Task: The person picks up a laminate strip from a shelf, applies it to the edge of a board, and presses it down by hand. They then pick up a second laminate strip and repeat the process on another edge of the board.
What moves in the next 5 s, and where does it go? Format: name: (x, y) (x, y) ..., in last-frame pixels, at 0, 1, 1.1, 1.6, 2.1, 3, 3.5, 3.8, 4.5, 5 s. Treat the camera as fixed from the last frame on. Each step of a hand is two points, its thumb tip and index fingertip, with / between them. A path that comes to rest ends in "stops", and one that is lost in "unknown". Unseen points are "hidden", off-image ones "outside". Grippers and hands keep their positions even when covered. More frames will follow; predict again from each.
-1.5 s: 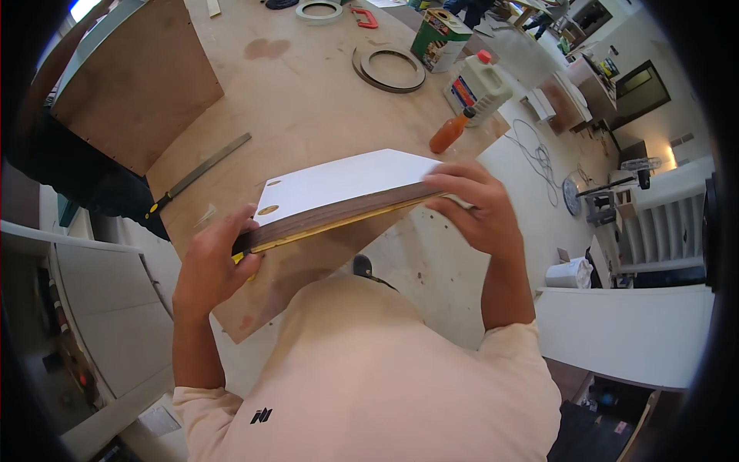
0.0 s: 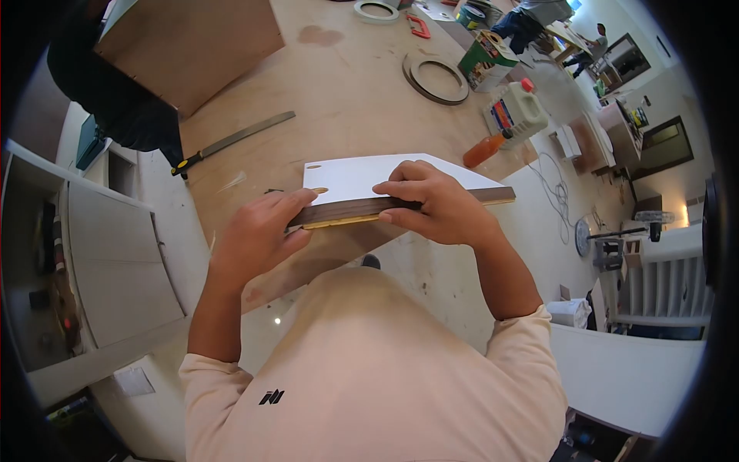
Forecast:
white and brown cabinet door board: (369, 182) (352, 192) (351, 193) (358, 194) (359, 194) (379, 186) (389, 183) (391, 180) (413, 180) (422, 182)
wide brown laminate strip: (375, 208) (335, 215) (331, 215) (329, 216) (332, 211) (381, 192) (390, 189) (396, 186) (413, 186) (416, 189)
left hand: (301, 231)/(308, 198) (308, 234)/(304, 201) (308, 233)/(301, 199) (311, 233)/(297, 194) (309, 228)/(301, 196) (313, 213)/(327, 205) (316, 211)/(332, 203) (312, 209)/(330, 201) (316, 210)/(330, 201) (311, 216)/(329, 208)
right hand: (388, 218)/(379, 192) (335, 228)/(320, 207) (327, 232)/(311, 208) (323, 230)/(311, 209) (323, 217)/(318, 200) (364, 199)/(368, 182) (404, 189)/(405, 177) (413, 190)/(415, 176) (452, 172)/(458, 146) (477, 186)/(492, 156)

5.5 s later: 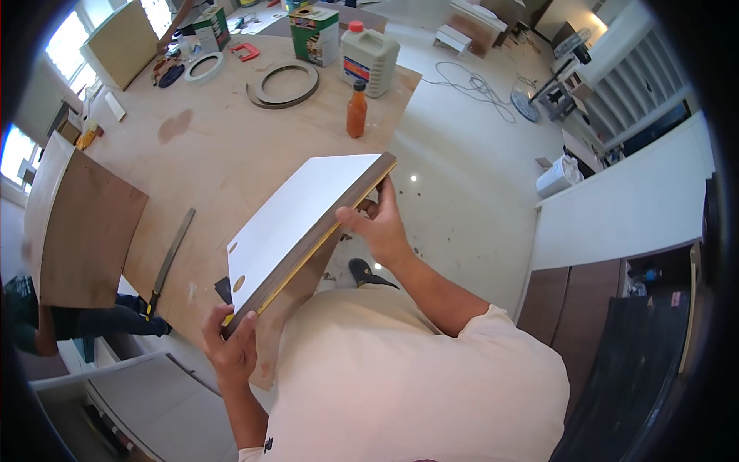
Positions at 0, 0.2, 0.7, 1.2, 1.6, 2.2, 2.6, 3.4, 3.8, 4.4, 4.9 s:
white and brown cabinet door board: (294, 219) (302, 220) (308, 219) (309, 215) (307, 211) (302, 202) (299, 197) (286, 170) (293, 161) stops
wide brown laminate strip: (314, 239) (321, 241) (325, 241) (326, 236) (324, 231) (314, 221) (304, 212) (267, 175) (266, 166) (262, 162) (263, 161)
left hand: (247, 322)/(250, 314) (250, 324)/(255, 317) (256, 325)/(260, 321) (252, 324)/(255, 320) (249, 324)/(253, 317) (241, 319)/(243, 310) (230, 312)/(229, 300) (314, 138)/(300, 126) (312, 127)/(305, 124) stops
right hand: (341, 208)/(373, 167) (346, 210)/(377, 173) (389, 178)/(388, 164) (396, 175)/(387, 154) (392, 169)/(380, 157) (386, 159)/(377, 151) (380, 148)/(367, 139) (346, 111)/(334, 111) (338, 106)/(327, 108) stops

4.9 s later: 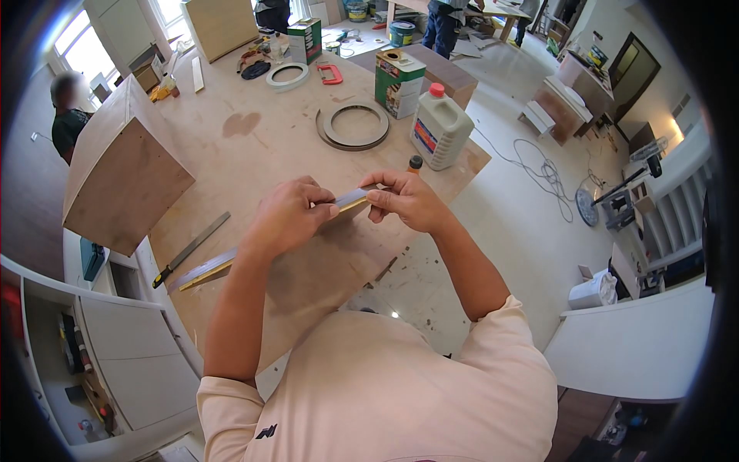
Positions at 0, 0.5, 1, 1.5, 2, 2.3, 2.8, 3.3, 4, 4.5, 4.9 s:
white and brown cabinet door board: (306, 233) (307, 235) (270, 246) (271, 245) (270, 242) (294, 232) (286, 233) (286, 232) (277, 235) (268, 243) (293, 285)
wide brown laminate strip: (279, 230) (278, 232) (273, 233) (274, 231) (273, 229) (276, 228) (275, 225) (265, 220) (257, 219) (248, 236) (307, 311)
left hand: (331, 210)/(329, 200) (332, 212)/(330, 203) (345, 219)/(362, 198) (344, 215)/(364, 196) (347, 214)/(372, 189) (319, 225)/(329, 210) (243, 272)/(240, 267) (215, 271)/(201, 276) (212, 264)/(202, 263) (210, 274)/(198, 267) (238, 325)/(221, 313)
right hand: (368, 193)/(360, 189) (369, 195)/(361, 189) (369, 194)/(360, 189) (372, 195)/(360, 183) (375, 198)/(362, 174) (373, 197)/(365, 173) (362, 193)/(368, 164) (352, 188)/(361, 156) (270, 234)/(254, 227) (256, 260)/(234, 255) (366, 322)/(330, 293)

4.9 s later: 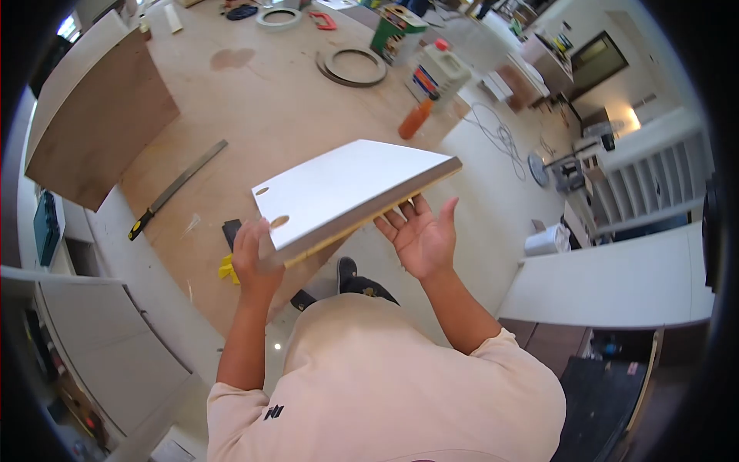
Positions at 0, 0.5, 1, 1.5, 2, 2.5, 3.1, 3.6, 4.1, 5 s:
white and brown cabinet door board: (344, 188) (359, 213) (342, 198) (330, 174) (330, 174) (330, 174) (330, 174) (330, 174) (330, 174) (336, 193)
wide brown laminate strip: (372, 208) (397, 260) (384, 243) (382, 246) (382, 246) (382, 246) (382, 246) (382, 246) (382, 246) (393, 232)
narrow brown laminate strip: hidden hidden hidden hidden hidden hidden (63, 403) (236, 436) (403, 376) (492, 273)
left hand: (281, 240)/(265, 225) (317, 301)/(318, 290) (296, 386)/(290, 379) (236, 417)/(231, 414) unknown
right hand: (458, 196)/(403, 184) (445, 238)/(405, 233) (428, 225)/(388, 209) (418, 243)/(401, 246) (152, 338)/(152, 334) (69, 331)/(70, 327) (78, 422)/(69, 419) (236, 449)/(234, 439) (435, 363)/(437, 351) (509, 252)/(506, 244)

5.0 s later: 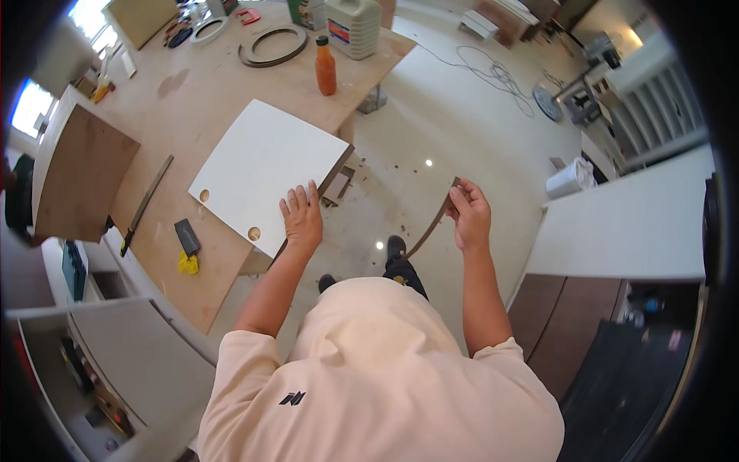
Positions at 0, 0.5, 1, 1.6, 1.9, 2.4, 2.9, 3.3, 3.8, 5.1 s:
white and brown cabinet door board: (269, 171) (266, 165) (231, 132) (194, 110) (193, 102) (216, 92) (229, 107) (228, 77) (222, 67) (243, 54)
wide brown laminate strip: (320, 195) (308, 183) (224, 120) (162, 87) (161, 73) (181, 69) (203, 102) (204, 80) (209, 71) (225, 64)
narrow brown laminate strip: (436, 222) (462, 140) (308, 137) (275, 107) (294, 83) (304, 66) (271, 94) (256, 89) (262, 89) (252, 87)
left hand: (312, 210)/(308, 182) (298, 189)/(295, 165) (219, 143)/(215, 103) (160, 97)/(156, 63) (155, 87)/(152, 52) (166, 90)/(168, 48) (189, 124)/(188, 77) (230, 87)/(221, 63) (251, 78)/(247, 61) (244, 65)/(247, 48)
right hand: (454, 189)/(454, 181) (461, 111)/(456, 102) (343, 61)/(339, 57) (310, 38)/(299, 36) (317, 20)/(305, 19) (318, 13)/(302, 12) (301, 35)/(288, 32) (296, 40)/(285, 35) (293, 56)/(284, 44) (294, 57)/(288, 40)

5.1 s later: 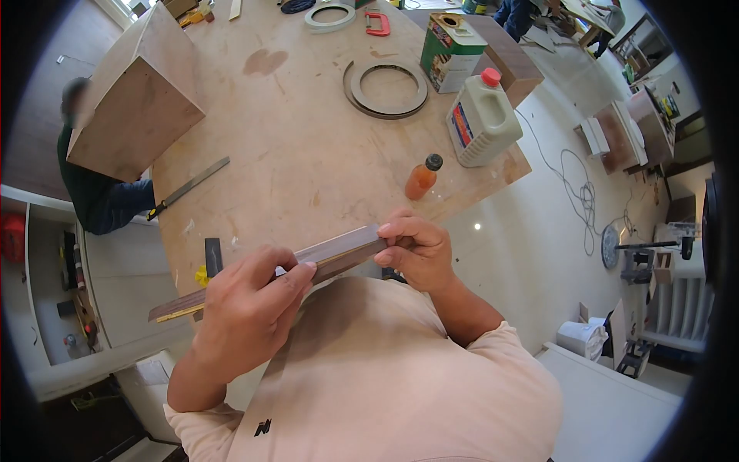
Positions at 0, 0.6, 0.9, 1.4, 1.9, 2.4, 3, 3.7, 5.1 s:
white and brown cabinet door board: (306, 256) (304, 263) (302, 263) (300, 265) (296, 265) (300, 259) (292, 260) (259, 274) (222, 284)
wide brown laminate strip: (277, 269) (272, 274) (270, 275) (264, 278) (262, 278) (265, 274) (256, 273) (246, 274) (223, 287)
narrow brown laminate strip: (309, 275) (299, 280) (297, 281) (287, 287) (284, 288) (288, 283) (279, 283) (260, 287) (236, 297)
left hand: (300, 286)/(311, 269) (304, 286)/(311, 273) (305, 286)/(313, 273) (302, 292)/(312, 277) (303, 291)/(312, 276) (303, 287)/(310, 271) (299, 288)/(306, 271) (229, 311)/(226, 291) (210, 311)/(206, 299)
right hand: (374, 261)/(379, 234) (374, 263)/(379, 240) (376, 264)/(380, 242) (359, 274)/(364, 249) (357, 272)/(362, 254) (355, 277)/(364, 237) (345, 271)/(348, 255) (336, 266)/(333, 258) (288, 289)/(275, 278)

